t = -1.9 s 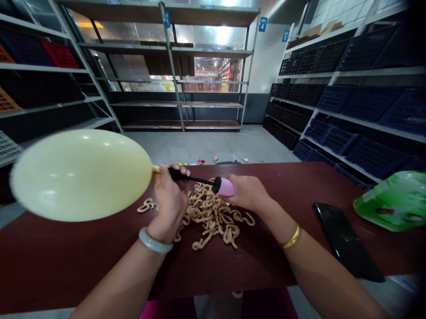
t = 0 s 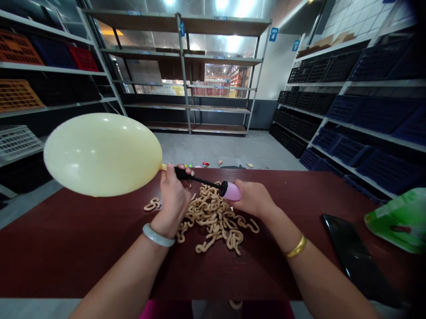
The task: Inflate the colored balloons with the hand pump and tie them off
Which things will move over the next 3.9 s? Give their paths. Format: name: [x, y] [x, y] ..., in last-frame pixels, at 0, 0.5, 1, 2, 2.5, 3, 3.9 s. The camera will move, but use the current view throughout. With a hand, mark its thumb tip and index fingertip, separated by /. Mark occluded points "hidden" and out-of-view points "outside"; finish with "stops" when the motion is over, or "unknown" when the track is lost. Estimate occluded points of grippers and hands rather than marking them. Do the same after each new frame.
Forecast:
pale yellow balloon: [103, 154] [128, 158] [131, 164] [132, 172] [122, 155] [145, 171] [105, 169]
left hand: [175, 162]/[175, 168] [189, 165]/[190, 171] [185, 166]/[185, 171] [190, 168]/[191, 173] [178, 162]/[180, 169] [194, 170]/[193, 175] [175, 162]/[176, 168]

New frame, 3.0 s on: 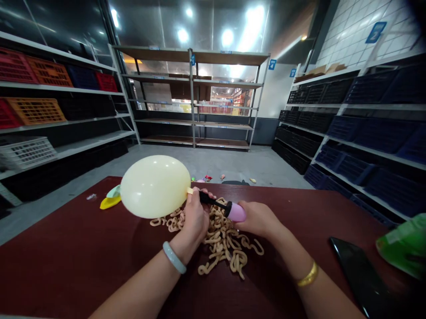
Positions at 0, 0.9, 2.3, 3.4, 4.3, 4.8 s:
pale yellow balloon: [156, 186] [124, 183] [165, 171] [152, 144] [170, 150] [179, 149]
pink and black hand pump: [236, 212] [241, 210] [234, 212] [270, 214] [266, 224] [266, 224]
beige plastic hook clip: hidden hidden hidden hidden [199, 207] [198, 187]
left hand: [201, 186]/[200, 191] [184, 178]/[185, 184] [209, 190]/[209, 196] [170, 179]/[172, 186] [179, 181]/[180, 185] [187, 182]/[187, 185]
right hand: [236, 223]/[240, 213] [237, 222]/[241, 212] [229, 226]/[234, 213] [261, 211]/[269, 205] [203, 202]/[203, 203] [204, 182]/[204, 185]

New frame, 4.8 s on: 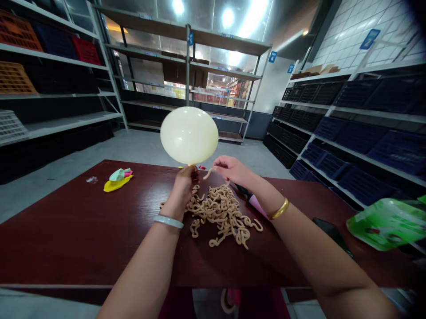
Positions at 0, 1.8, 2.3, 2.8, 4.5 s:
pale yellow balloon: [189, 136] [185, 146] [220, 149] [220, 149] [222, 142]
beige plastic hook clip: [209, 172] [210, 172] [217, 182] [223, 185] [223, 182]
left hand: [196, 168]/[196, 170] [209, 171]/[204, 174] [215, 174]/[217, 180] [219, 180]/[221, 183] [223, 178]/[223, 182]
right hand: [214, 168]/[214, 170] [206, 169]/[208, 173] [221, 178]/[217, 183] [224, 179]/[223, 180] [228, 179]/[231, 177]

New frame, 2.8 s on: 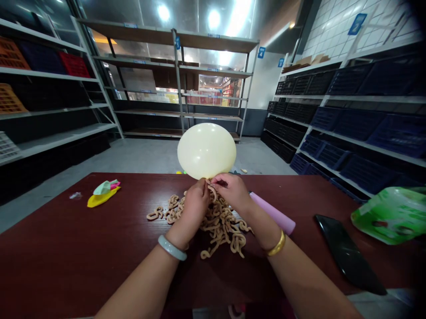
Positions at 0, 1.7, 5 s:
mint green balloon: [102, 188] [102, 188] [126, 169]
right hand: [213, 183]/[211, 185] [214, 183]/[218, 181] [118, 150]/[121, 162]

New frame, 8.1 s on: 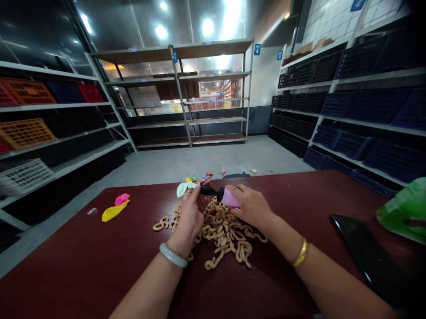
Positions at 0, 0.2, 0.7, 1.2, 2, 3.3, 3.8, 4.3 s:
pink and black hand pump: [230, 198] [230, 198] [229, 202] [222, 206] [223, 206] [224, 210] [229, 213] [229, 211]
mint green balloon: [183, 189] [182, 188] [184, 189] [159, 178] [177, 178] [175, 176] [137, 182] [175, 179]
left hand: [200, 184]/[202, 182] [194, 182]/[202, 181] [201, 183]/[205, 183] [178, 179]/[179, 185] [197, 184]/[199, 189] [199, 184]/[200, 188] [163, 178]/[165, 184] [202, 187]/[204, 192]
right hand: [231, 205]/[227, 186] [230, 206]/[226, 187] [227, 210]/[224, 191] [224, 217]/[222, 196] [225, 214]/[223, 198] [223, 222]/[220, 201] [233, 225]/[225, 209] [227, 223]/[222, 203]

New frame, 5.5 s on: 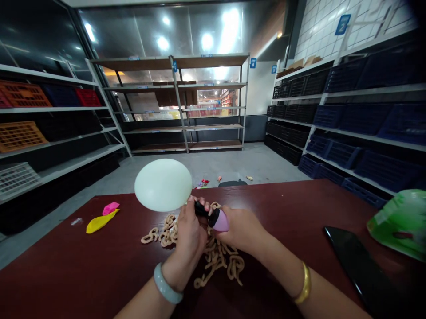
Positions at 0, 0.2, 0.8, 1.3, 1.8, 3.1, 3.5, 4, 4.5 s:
mint green balloon: [163, 185] [135, 182] [149, 190] [153, 185] [117, 193] [150, 185] [162, 186] [111, 191] [167, 185]
left hand: [198, 196]/[199, 202] [174, 188]/[176, 194] [184, 194]/[186, 199] [187, 194]/[190, 199] [164, 191]/[163, 196] [187, 195]/[189, 202] [197, 198]/[200, 204] [156, 188]/[158, 194] [200, 201]/[204, 205]
right hand: [216, 230]/[221, 216] [217, 231]/[219, 215] [222, 231]/[225, 220] [216, 232]/[219, 217] [224, 235]/[225, 221] [222, 236]/[224, 220] [217, 236]/[218, 217] [223, 239]/[223, 225] [220, 236]/[221, 221]

